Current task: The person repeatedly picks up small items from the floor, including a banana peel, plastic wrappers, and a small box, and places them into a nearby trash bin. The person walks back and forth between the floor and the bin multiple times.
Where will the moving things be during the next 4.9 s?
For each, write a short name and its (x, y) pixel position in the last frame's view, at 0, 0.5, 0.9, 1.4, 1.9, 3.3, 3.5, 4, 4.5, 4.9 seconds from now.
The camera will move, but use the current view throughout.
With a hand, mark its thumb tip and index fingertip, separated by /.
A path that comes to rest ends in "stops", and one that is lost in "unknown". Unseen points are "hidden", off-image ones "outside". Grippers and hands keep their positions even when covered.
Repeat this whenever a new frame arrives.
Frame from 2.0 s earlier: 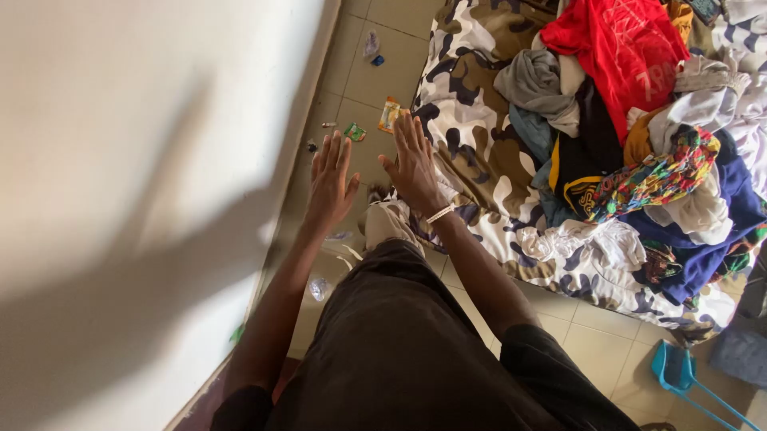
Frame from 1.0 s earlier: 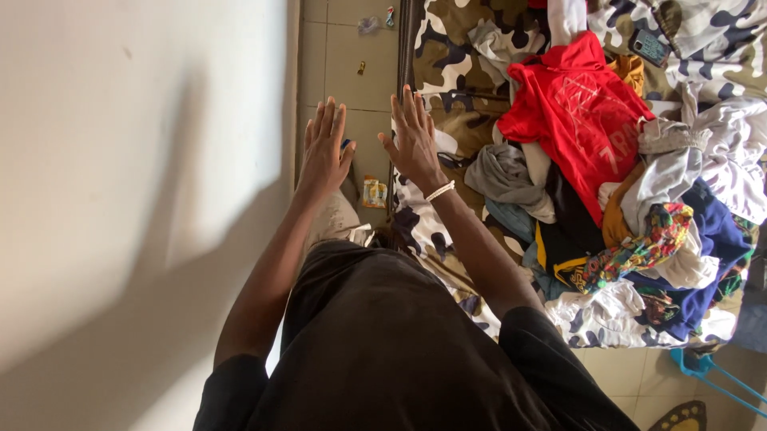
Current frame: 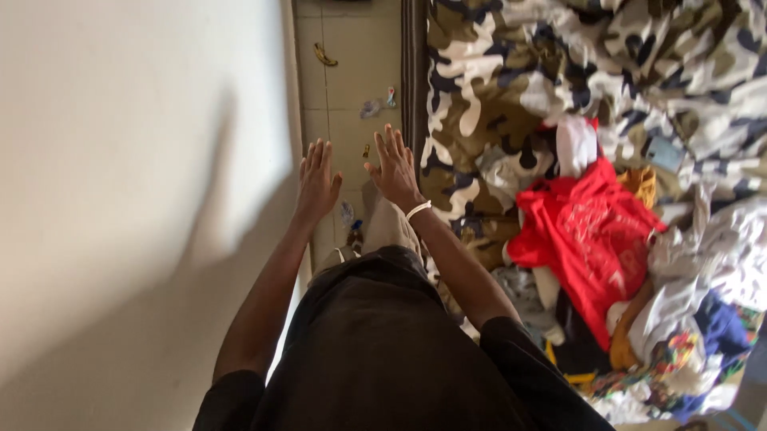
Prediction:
yellow banana peel: (324, 56) (324, 56) (324, 56) (324, 56) (335, 61) (512, 157) (508, 238) (465, 401) outside outside
left hand: (340, 172)/(326, 143) (350, 114)/(337, 90) (337, 104)/(327, 94) (326, 81)/(315, 73) (328, 59)/(330, 54) (490, 149)/(504, 145) (491, 221)/(505, 220) (464, 380)/(470, 380) outside outside
right hand: (368, 165)/(378, 133) (372, 103)/(373, 74) (362, 79)/(364, 62) (337, 76)/(341, 67) (344, 74)/(344, 68) (523, 175)/(529, 175) (511, 256)/(519, 258) (452, 420)/(461, 417) outside outside

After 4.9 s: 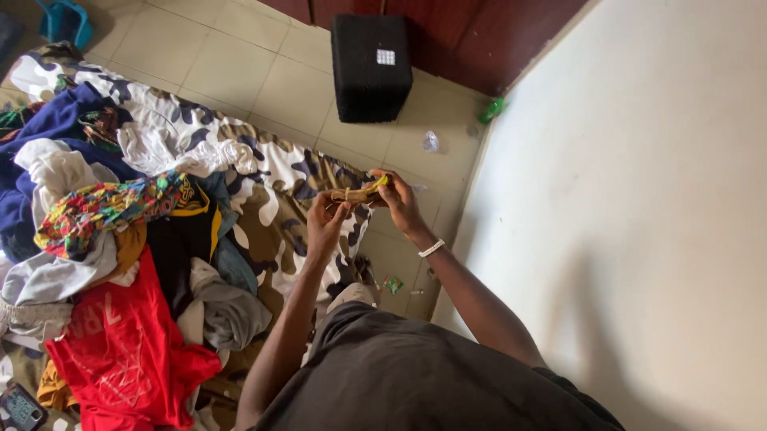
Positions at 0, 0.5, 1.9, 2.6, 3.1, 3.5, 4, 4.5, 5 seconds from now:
yellow banana peel: (358, 194) (394, 71) outside outside outside outside outside outside outside
left hand: (347, 202)/(341, 194) (381, 81)/(373, 75) outside outside outside outside outside outside outside
right hand: (381, 183)/(372, 171) (414, 55)/(402, 50) outside outside outside outside outside outside outside

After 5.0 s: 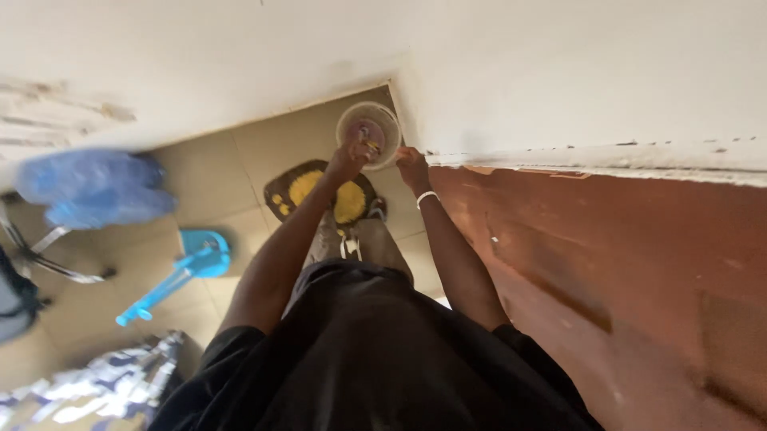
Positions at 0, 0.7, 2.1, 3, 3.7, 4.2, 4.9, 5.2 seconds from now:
left hand: (370, 154)/(361, 129) (287, 211)/(259, 187) outside outside outside outside outside outside
right hand: (396, 156)/(398, 145) (293, 192)/(279, 173) outside outside outside outside outside outside

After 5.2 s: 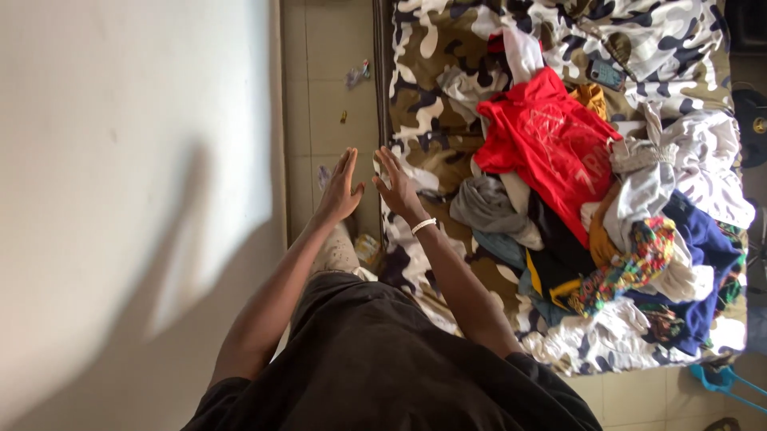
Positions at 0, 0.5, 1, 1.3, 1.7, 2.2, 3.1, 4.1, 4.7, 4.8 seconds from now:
clear purplish plastic wrapper: (355, 78) (355, 78) (355, 78) (355, 78) (355, 78) (349, 73) outside (418, 325) outside outside
left hand: (362, 182)/(352, 148) (339, 84)/(332, 49) (334, 32)/(325, 5) (335, 30)/(326, 12) (347, 81)/(341, 69) (350, 76)/(347, 73) (425, 0)/outside (417, 302)/(427, 309) outside outside
right hand: (374, 178)/(379, 150) (356, 72)/(363, 47) (349, 25)/(357, 16) (352, 29)/(360, 27) (352, 81)/(356, 82) (350, 72)/(351, 72) outside (413, 338)/(420, 346) outside outside

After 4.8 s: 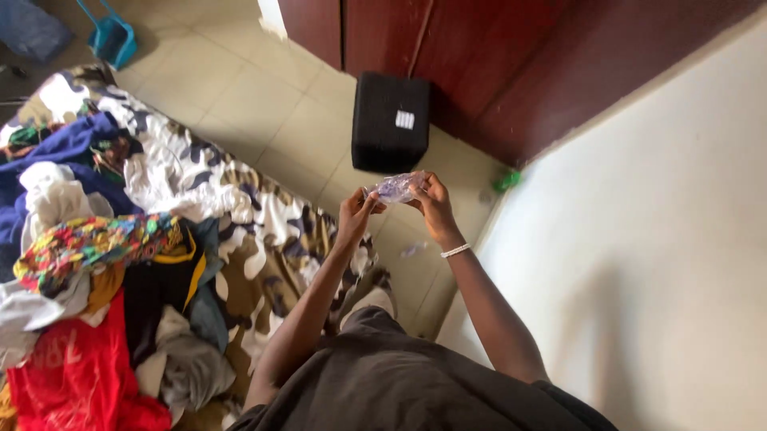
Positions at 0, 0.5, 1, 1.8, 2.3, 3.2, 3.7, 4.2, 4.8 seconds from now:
clear purplish plastic wrapper: (397, 188) (358, 73) outside outside outside outside outside outside hidden
left hand: (374, 189)/(377, 195) (339, 84)/(343, 88) outside outside outside outside outside outside outside
right hand: (411, 182)/(411, 174) (370, 62)/(367, 57) outside outside outside outside outside outside outside

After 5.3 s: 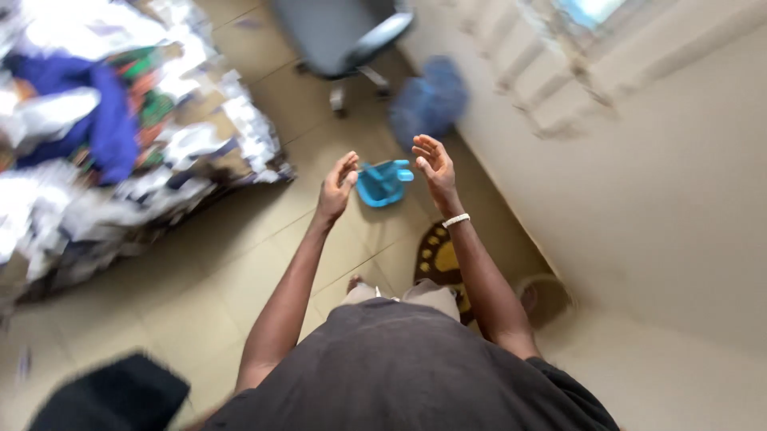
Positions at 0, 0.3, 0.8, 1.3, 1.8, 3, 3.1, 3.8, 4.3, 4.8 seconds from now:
left hand: (356, 174)/(354, 154) (206, 200)/(198, 186) (17, 288)/(9, 288) outside outside outside outside outside outside outside
right hand: (419, 160)/(421, 138) (256, 154)/(249, 136) (43, 197)/(29, 189) outside outside outside outside outside outside outside

